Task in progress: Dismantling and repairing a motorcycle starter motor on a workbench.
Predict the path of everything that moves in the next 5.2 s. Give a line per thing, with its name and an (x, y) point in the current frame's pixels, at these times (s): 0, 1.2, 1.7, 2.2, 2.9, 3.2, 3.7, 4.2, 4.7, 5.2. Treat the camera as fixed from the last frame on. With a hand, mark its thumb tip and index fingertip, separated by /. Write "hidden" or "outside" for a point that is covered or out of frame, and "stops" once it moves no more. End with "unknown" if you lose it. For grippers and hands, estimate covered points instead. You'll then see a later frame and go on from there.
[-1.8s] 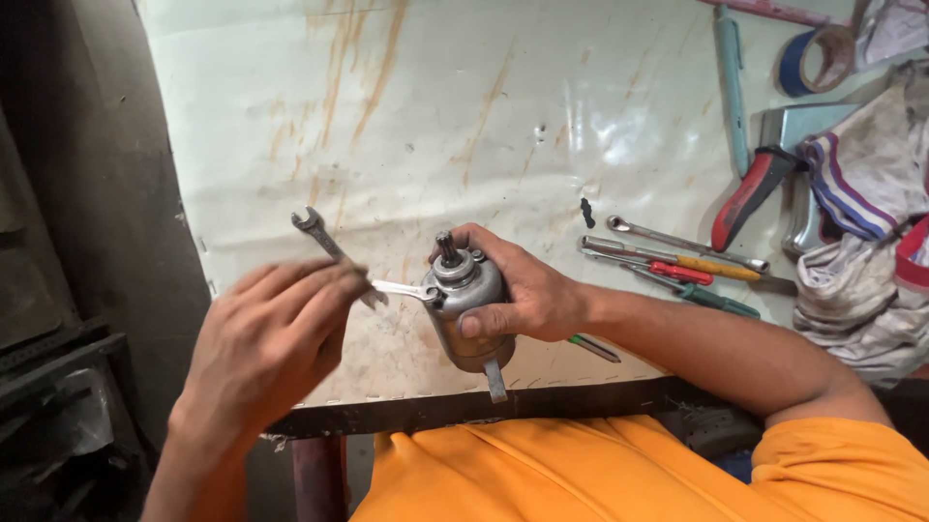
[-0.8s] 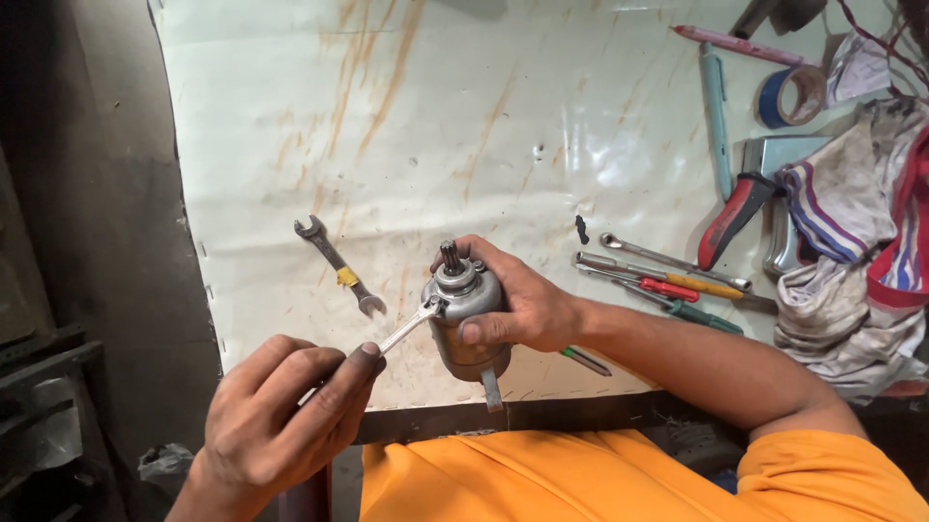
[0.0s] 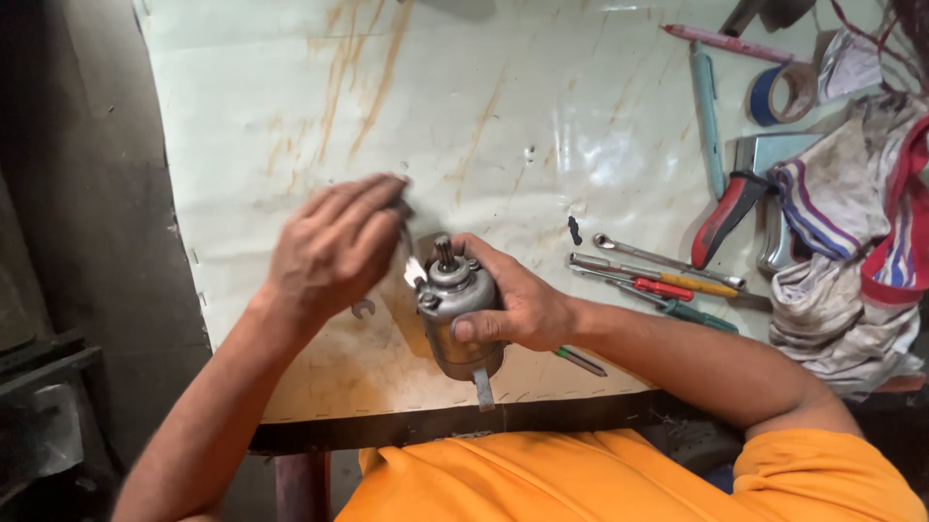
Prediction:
small shiny silver wrench: (405, 239) (385, 283) (353, 247) (370, 348) (369, 337) (365, 314) (404, 254) (356, 331) (371, 345) (356, 326)
left hand: (401, 218)/(398, 207) (361, 283)/(373, 267) (345, 253)/(336, 241) (350, 366)/(354, 348) (347, 360)/(356, 338) (338, 323)/(354, 310) (394, 234)/(397, 219) (327, 345)/(328, 329) (334, 385)/(353, 344) (325, 351)/(332, 329)

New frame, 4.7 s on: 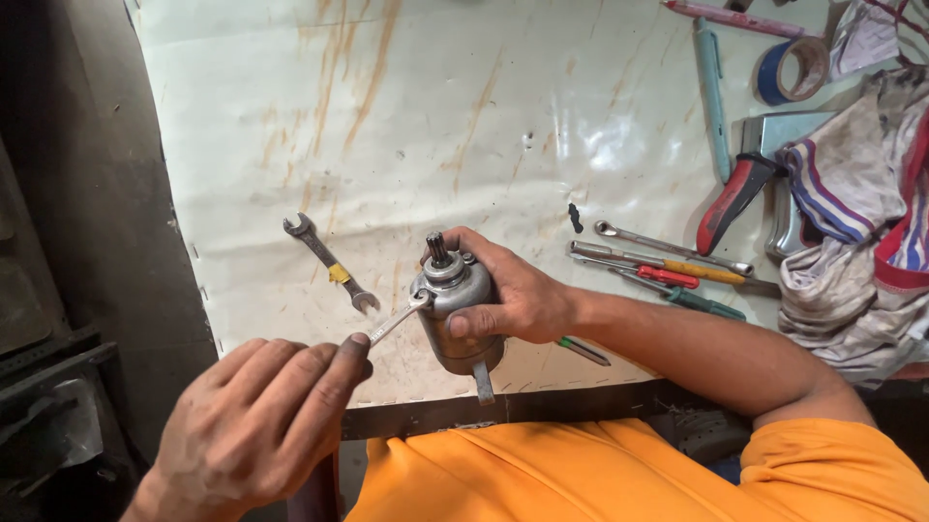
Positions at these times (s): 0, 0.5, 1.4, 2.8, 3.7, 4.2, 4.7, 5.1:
small shiny silver wrench: (374, 336) (361, 317) (389, 347) (388, 224) (384, 347) (387, 326) (412, 233) (379, 319)
left hand: (339, 377)/(356, 336) (330, 342)/(337, 320) (350, 398)/(369, 351) (379, 221)/(384, 207) (374, 367)/(361, 354) (369, 347)/(366, 333) (398, 209)/(407, 201) (365, 328)/(362, 308)

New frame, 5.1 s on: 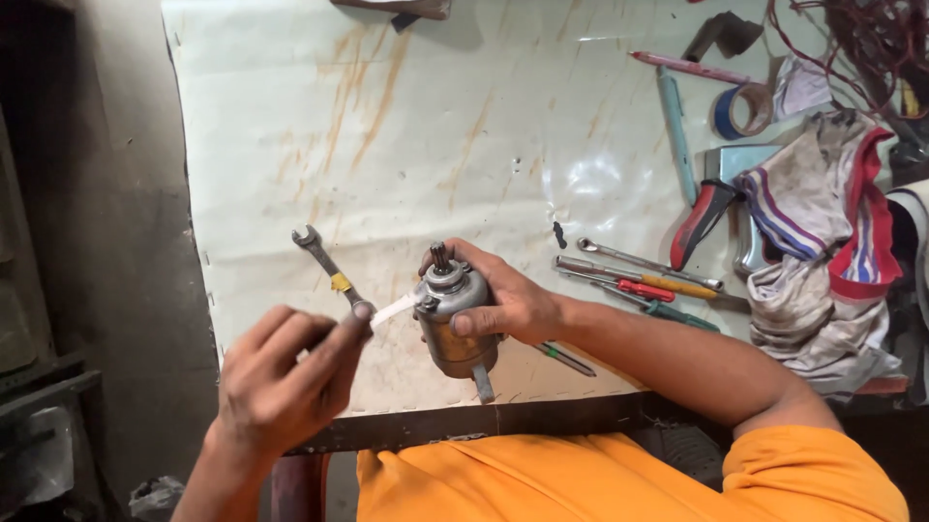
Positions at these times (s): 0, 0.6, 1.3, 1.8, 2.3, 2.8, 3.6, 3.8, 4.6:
small shiny silver wrench: (377, 318) (385, 334) (415, 259) (367, 327) (382, 336) (372, 316) (382, 287) (384, 324) (391, 312)
left hand: (364, 327)/(363, 304) (364, 355)/(370, 331) (405, 253)/(409, 229) (349, 332)/(344, 324) (361, 355)/(367, 335) (339, 336)/(355, 313) (368, 282)/(374, 271) (359, 318)/(365, 308) (384, 319)/(391, 308)

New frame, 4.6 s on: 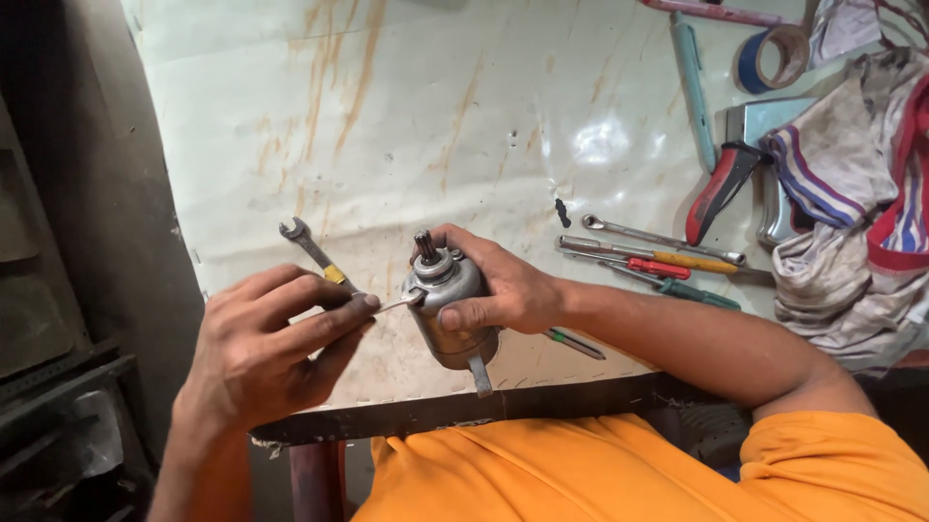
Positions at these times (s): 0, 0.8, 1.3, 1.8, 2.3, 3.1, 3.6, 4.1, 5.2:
small shiny silver wrench: (374, 310) (365, 309) (396, 321) (407, 302) (393, 284) (373, 331) (387, 326) (393, 255) (428, 337)
left hand: (367, 318)/(372, 308) (354, 312)/(354, 297) (381, 353)/(382, 330) (383, 348)/(378, 336) (360, 286)/(385, 265) (361, 345)/(357, 328) (358, 353)/(367, 332) (385, 248)/(386, 230) (414, 343)/(411, 319)

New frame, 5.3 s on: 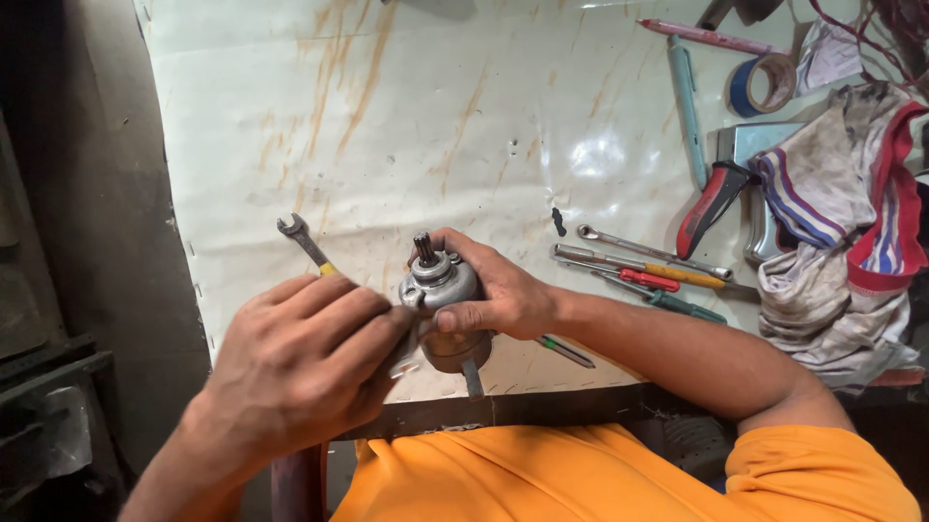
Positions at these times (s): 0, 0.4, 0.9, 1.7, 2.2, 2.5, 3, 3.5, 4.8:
small shiny silver wrench: (411, 336) (385, 282) (367, 331) (405, 309) (370, 287) (384, 247) (367, 332) (403, 342) (367, 322)
left hand: (398, 342)/(399, 315) (363, 284)/(374, 268) (349, 335)/(350, 319) (379, 350)/(371, 338) (368, 286)/(374, 269) (381, 239)/(393, 224) (353, 343)/(349, 323) (391, 371)/(395, 327) (352, 332)/(346, 313)

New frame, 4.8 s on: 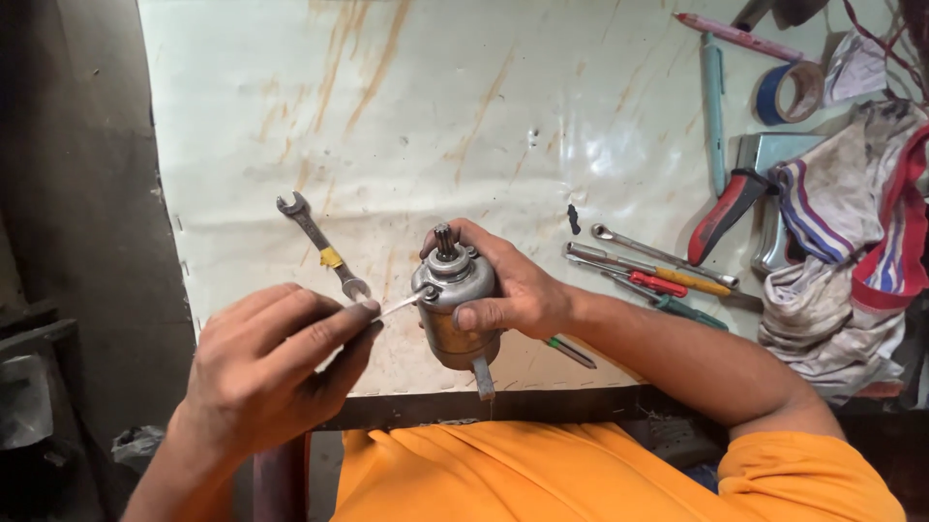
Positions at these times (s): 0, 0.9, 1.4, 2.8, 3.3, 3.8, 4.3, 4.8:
small shiny silver wrench: (385, 312) (389, 283) (401, 260) (417, 318) (404, 269) (407, 329) (420, 325) (414, 308)
left hand: (368, 321)/(364, 301) (371, 301)/(388, 283) (387, 244)/(396, 240) (381, 364)/(386, 344) (383, 283)/(394, 264) (381, 362)/(392, 335) (382, 383)/(392, 336) (384, 320)/(394, 312)
right hand: (459, 320)/(424, 253) (461, 318)/(426, 254) (469, 303)/(427, 247) (473, 323)/(426, 257) (474, 327)/(423, 258) (470, 327)/(423, 262) (470, 330)/(424, 262) (475, 323)/(426, 259)

